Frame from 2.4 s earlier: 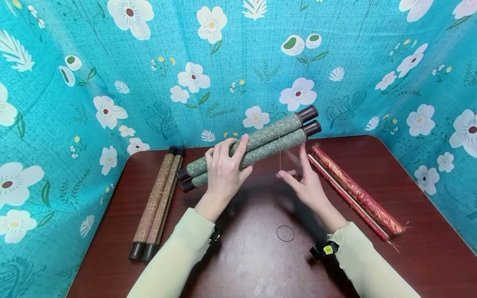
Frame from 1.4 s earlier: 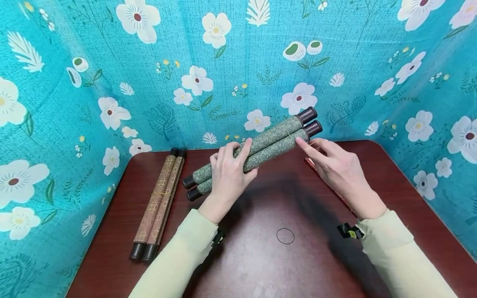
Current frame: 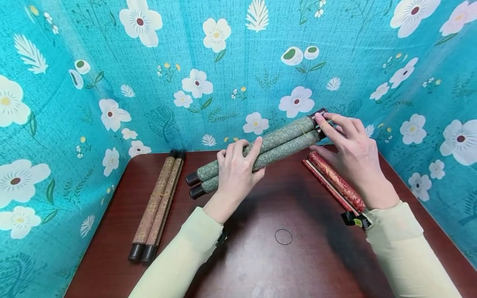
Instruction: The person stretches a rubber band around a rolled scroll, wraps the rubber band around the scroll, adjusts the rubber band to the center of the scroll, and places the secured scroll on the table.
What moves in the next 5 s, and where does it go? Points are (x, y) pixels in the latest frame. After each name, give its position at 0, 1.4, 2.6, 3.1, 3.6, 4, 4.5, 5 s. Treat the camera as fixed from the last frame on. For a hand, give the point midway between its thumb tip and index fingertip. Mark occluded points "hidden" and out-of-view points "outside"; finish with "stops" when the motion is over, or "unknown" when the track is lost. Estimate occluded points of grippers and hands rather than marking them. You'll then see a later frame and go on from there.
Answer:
green patterned rolled scroll: (259, 155) (257, 163) (254, 167) (253, 168) stops
yellow rubber band: (312, 127) (311, 141) (311, 154) (311, 160) (313, 163) stops
left hand: (268, 153) (262, 164) (259, 170) (259, 171) stops
right hand: (319, 133) (320, 145) (309, 158) (310, 162) (312, 165) (310, 166) (326, 159) (318, 167)

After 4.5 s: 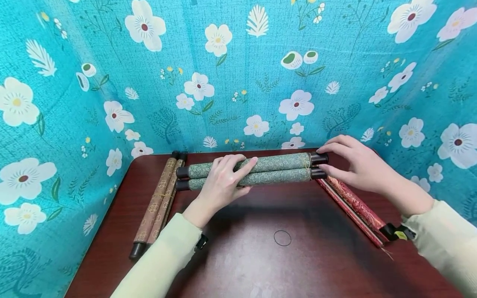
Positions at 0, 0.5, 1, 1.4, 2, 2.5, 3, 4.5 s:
right hand: (324, 161) (316, 168) (316, 163) (318, 158) (316, 165) (316, 167) (310, 165) (317, 158)

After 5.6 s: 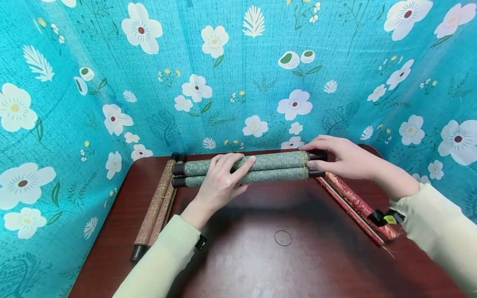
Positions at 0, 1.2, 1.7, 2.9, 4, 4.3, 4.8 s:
green patterned rolled scroll: (250, 168) (250, 166) (248, 163) (255, 164) (264, 160) stops
yellow rubber band: (306, 164) (304, 162) (299, 158) (303, 164) (317, 156) stops
left hand: (256, 173) (258, 171) (256, 166) (263, 166) (254, 166) (257, 165) (256, 163)

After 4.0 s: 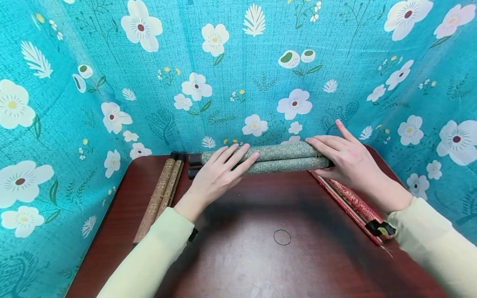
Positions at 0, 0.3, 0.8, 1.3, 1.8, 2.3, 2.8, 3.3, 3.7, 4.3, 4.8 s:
yellow rubber band: (317, 156) (316, 156) (315, 156) (315, 159) (311, 160) (314, 165) (308, 166) (309, 166) (305, 166) stops
right hand: (316, 156) (314, 155) (312, 153) (315, 156) (309, 159) (308, 162) (304, 164) (309, 164) (299, 163) (299, 165) (303, 162)

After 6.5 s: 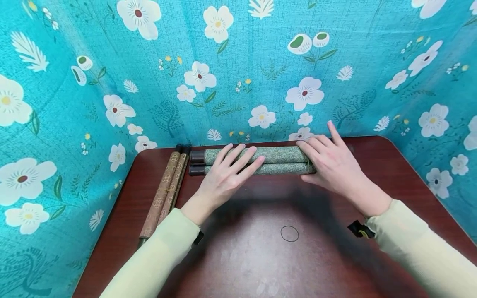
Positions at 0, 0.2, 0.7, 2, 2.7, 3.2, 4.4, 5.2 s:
yellow rubber band: (308, 164) (306, 161) (305, 160) (300, 159) (300, 164) (301, 162) (294, 164) (291, 164)
right hand: (306, 160) (302, 160) (305, 160) (307, 158) (297, 162) (304, 161) (294, 162) (294, 164)

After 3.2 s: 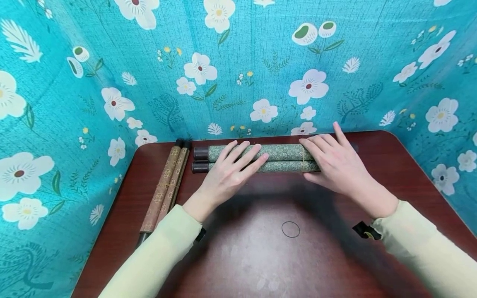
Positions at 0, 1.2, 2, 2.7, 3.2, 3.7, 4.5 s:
yellow rubber band: (304, 158) (297, 160) (294, 161) (296, 161) (291, 155) stops
right hand: (308, 157) (297, 159) (297, 160) (295, 161) (298, 157) (290, 156) (294, 158)

